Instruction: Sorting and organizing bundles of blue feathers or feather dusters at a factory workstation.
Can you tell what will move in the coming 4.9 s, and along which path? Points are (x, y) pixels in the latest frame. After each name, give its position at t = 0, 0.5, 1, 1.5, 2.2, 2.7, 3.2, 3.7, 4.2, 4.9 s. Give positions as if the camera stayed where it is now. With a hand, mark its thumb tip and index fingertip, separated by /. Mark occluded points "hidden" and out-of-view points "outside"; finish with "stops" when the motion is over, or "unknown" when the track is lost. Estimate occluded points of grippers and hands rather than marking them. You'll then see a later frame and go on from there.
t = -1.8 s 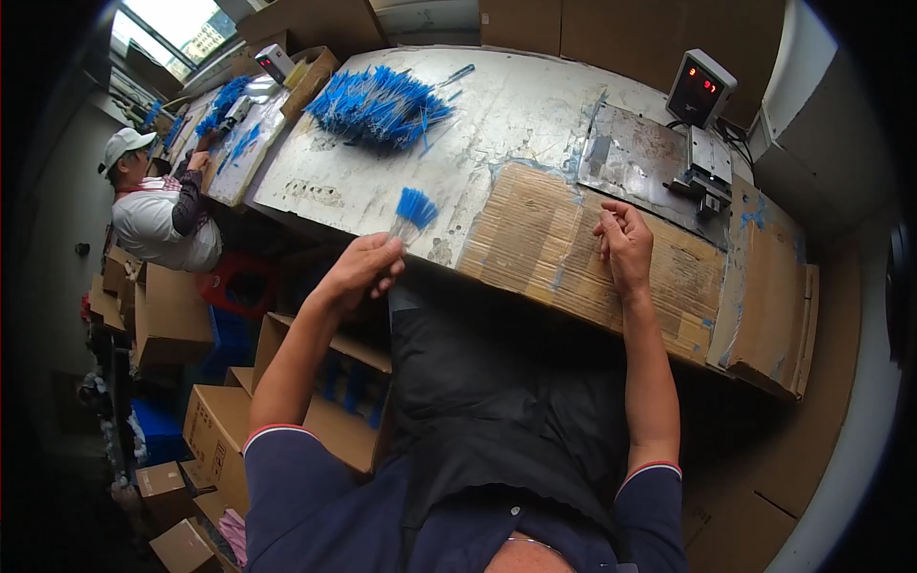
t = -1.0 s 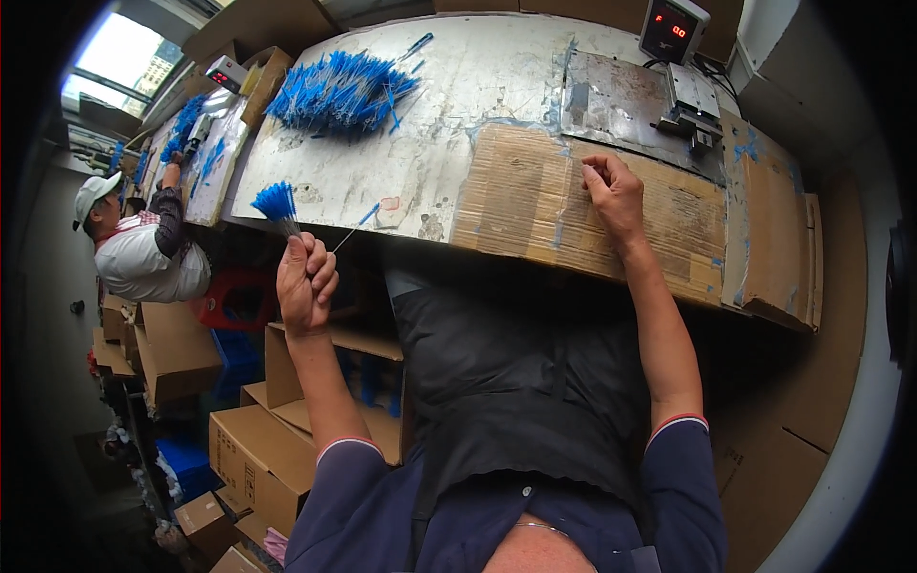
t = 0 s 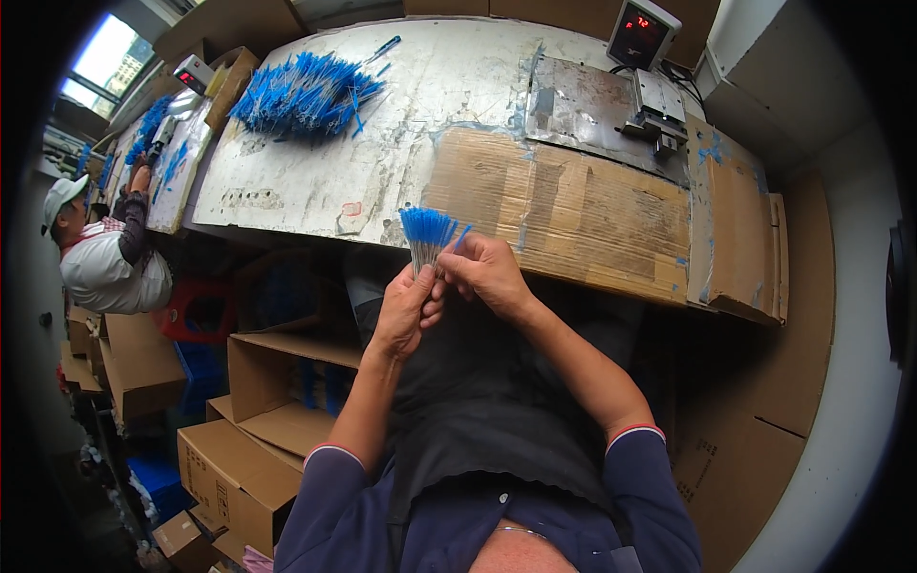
bundle of blue-tipped wire brushes: (426, 245) (454, 246) (288, 225) (261, 219) (444, 278) (477, 296) (472, 310) (462, 312) stops
left hand: (428, 264)/(441, 275) (443, 275)/(440, 266) (290, 237)/(282, 241) (258, 238)/(251, 242) (470, 313)/(470, 324) (439, 288)/(453, 279) (451, 298)/(453, 293) (450, 303)/(459, 299) (444, 298)/(448, 290) (441, 293)/(449, 276)
right hand: (443, 257)/(443, 259) (434, 242)/(447, 224) (450, 224)/(459, 204) (460, 216)/(462, 215) (436, 293)/(426, 286) (459, 296)/(455, 293) (466, 311)/(447, 294) (453, 317)/(440, 307) (459, 310)/(440, 299) (463, 307)/(442, 295)

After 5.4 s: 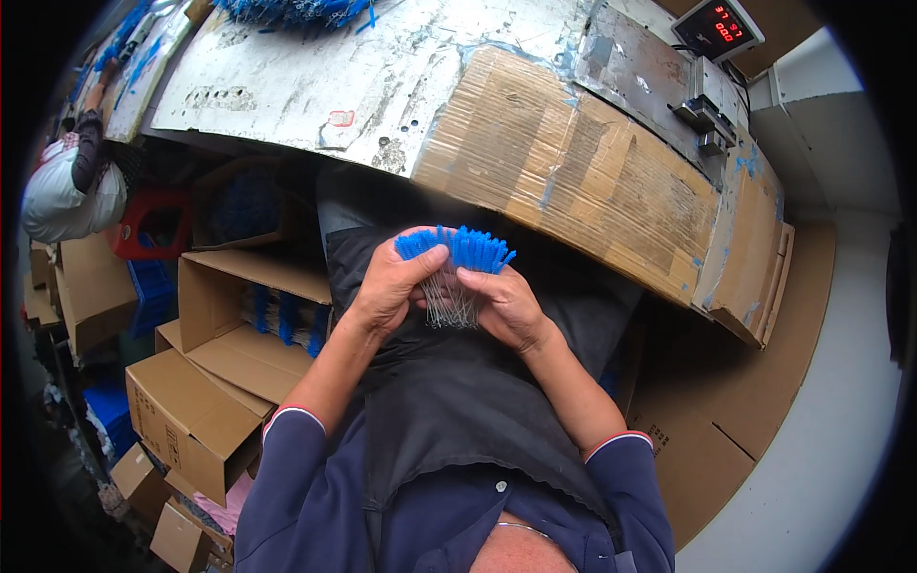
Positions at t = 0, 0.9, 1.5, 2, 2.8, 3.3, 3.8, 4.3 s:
bundle of blue-tipped wire brushes: (454, 269) (457, 273) (454, 276) (456, 278) (452, 284) (449, 285) (448, 289) (445, 281)
left hand: (446, 250)/(449, 240) (449, 254)/(452, 238) (458, 267)/(452, 249) (458, 271)/(454, 249) (454, 265)/(457, 246) (456, 278)/(455, 256) (462, 284)/(457, 263) (450, 275)/(458, 258)
right hand: (461, 268)/(438, 252) (472, 275)/(445, 259) (453, 281)/(435, 264) (457, 292)/(431, 276) (465, 294)/(434, 283) (471, 300)/(434, 283) (461, 310)/(425, 284) (456, 288)/(433, 290)

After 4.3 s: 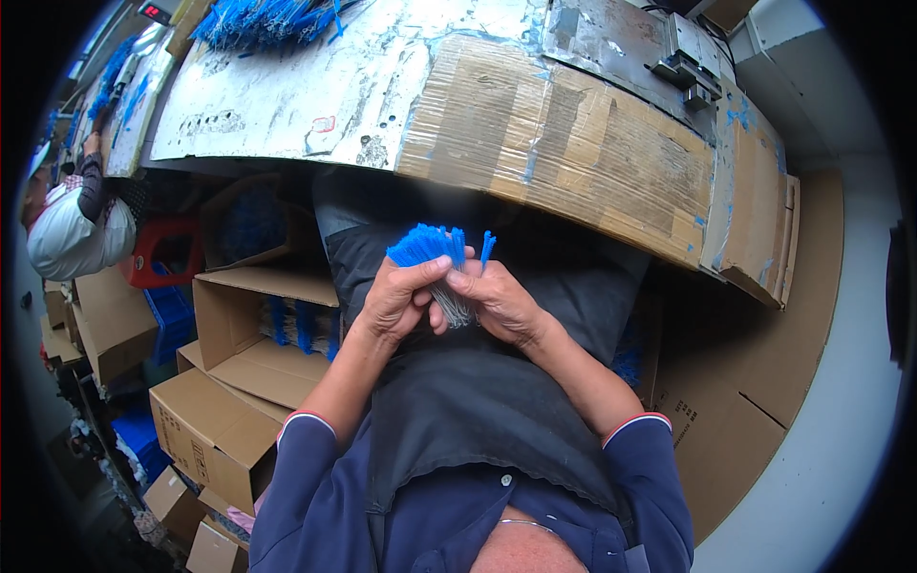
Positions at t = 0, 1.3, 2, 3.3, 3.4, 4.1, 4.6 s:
bundle of blue-tipped wire brushes: (440, 266) (443, 276) (450, 262) (453, 266) (454, 261) (451, 263) (461, 315)
left hand: (444, 259)/(452, 242) (427, 248)/(431, 250) (438, 263)/(436, 250) (447, 269)/(445, 256) (445, 265)/(445, 254) (411, 228)/(425, 212) (464, 281)/(484, 269)
right hand: (450, 271)/(429, 276) (444, 285)/(438, 297) (455, 280)/(444, 269) (465, 278)/(458, 265) (468, 273)/(463, 254) (448, 282)/(448, 286) (446, 327)/(442, 318)

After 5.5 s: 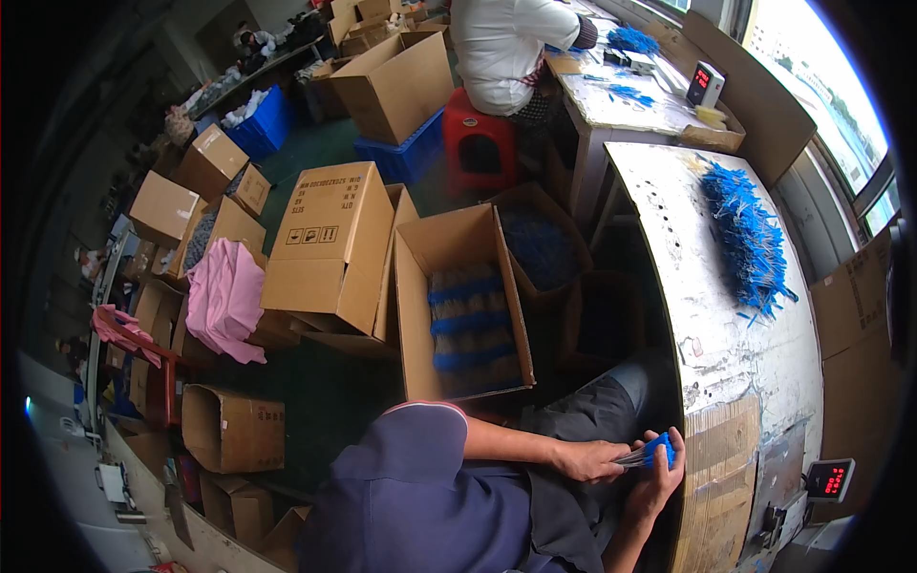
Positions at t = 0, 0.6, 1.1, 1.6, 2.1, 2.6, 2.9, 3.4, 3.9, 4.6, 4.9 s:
bundle of blue-tipped wire brushes: (645, 454) (640, 437) (644, 449) (641, 426) (617, 372) (612, 391) (636, 361) (609, 356) (587, 334) (449, 335) (441, 344)
left hand: (626, 471)/(623, 469) (629, 432)/(620, 451) (635, 434)/(630, 448) (617, 447)/(623, 434) (608, 408)/(615, 393) (592, 398)/(602, 389) (607, 374)/(613, 352) (612, 382)/(616, 375) (590, 361)/(593, 355) (452, 348)/(449, 351) (440, 356)/(435, 361)
right hand: (665, 446)/(671, 430) (651, 432)/(656, 418) (661, 432)/(657, 437) (650, 416)/(652, 418) (614, 370)/(629, 365) (607, 415)/(621, 403) (625, 388)/(623, 399) (603, 388)/(618, 378) (572, 385)/(610, 341) (666, 310)/(670, 276) (666, 313)/(670, 277)

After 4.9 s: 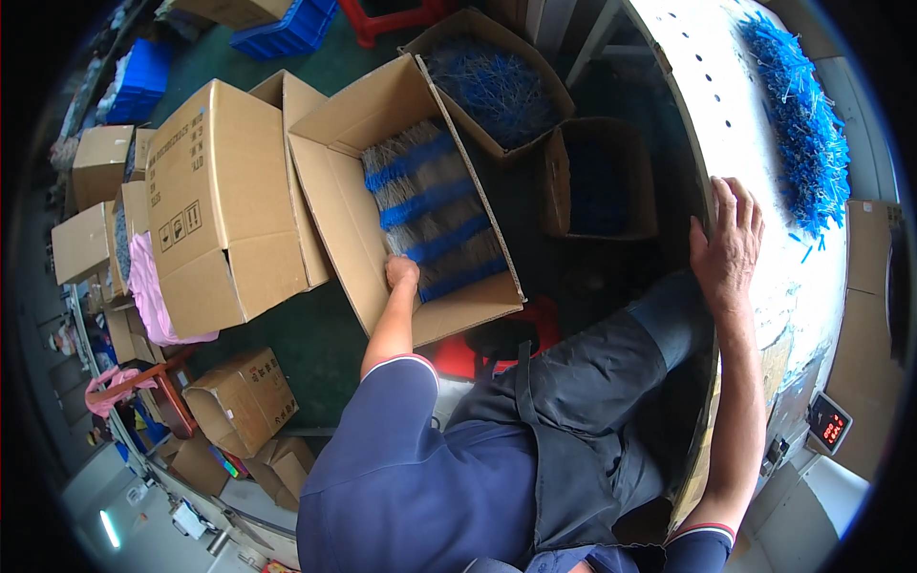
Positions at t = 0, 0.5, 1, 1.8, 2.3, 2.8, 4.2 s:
left hand: (404, 253)/(401, 259) (402, 245)/(394, 251) (418, 250)/(394, 238) (417, 257)/(400, 244) (417, 277)/(407, 267) (435, 274)/(426, 275) (811, 194)/(830, 164)
right hand: (705, 222)/(719, 179) (709, 228)/(721, 182) (712, 226)/(721, 180) (711, 221)/(721, 180) (706, 219)/(717, 181) (750, 281)/(757, 273) unknown

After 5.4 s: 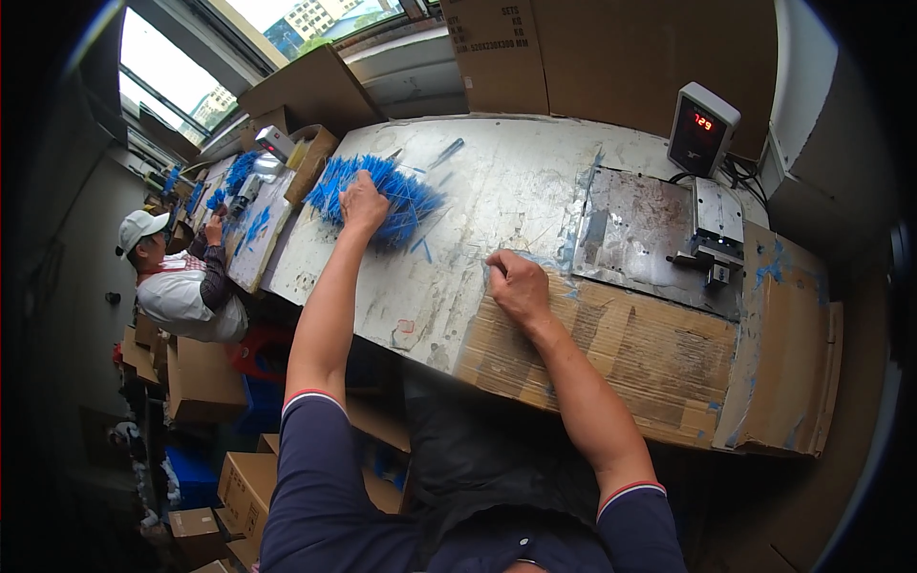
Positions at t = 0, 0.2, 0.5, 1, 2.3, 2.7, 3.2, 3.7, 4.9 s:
handful of mixed blue wire brushes: (364, 180) (357, 178) (351, 167) (435, 218) (524, 241) (538, 244) (540, 241) (529, 229) (530, 247)
single blue-tipped wire brush: hidden hidden hidden (496, 198) (566, 216) (558, 245) (566, 263) (535, 335) (592, 225)
single blue-tipped wire brush: hidden hidden hidden hidden hidden hidden (537, 334) (533, 341) (595, 225)
left hand: (379, 194)/(368, 177) (373, 183)/(357, 167) (364, 177)/(361, 169) (451, 228)/(454, 216) (537, 238)/(548, 230) (552, 248)/(560, 245) (554, 242)/(563, 237) (539, 220)/(548, 213) (540, 250)/(558, 233)
right hand: (495, 266)/(491, 262) (496, 266)/(492, 261) (494, 262)/(491, 256) (511, 234)/(539, 203) (568, 221)/(566, 213) (571, 250)/(562, 231) (577, 283)/(569, 260) (558, 340)/(548, 327) (576, 226)/(576, 226)

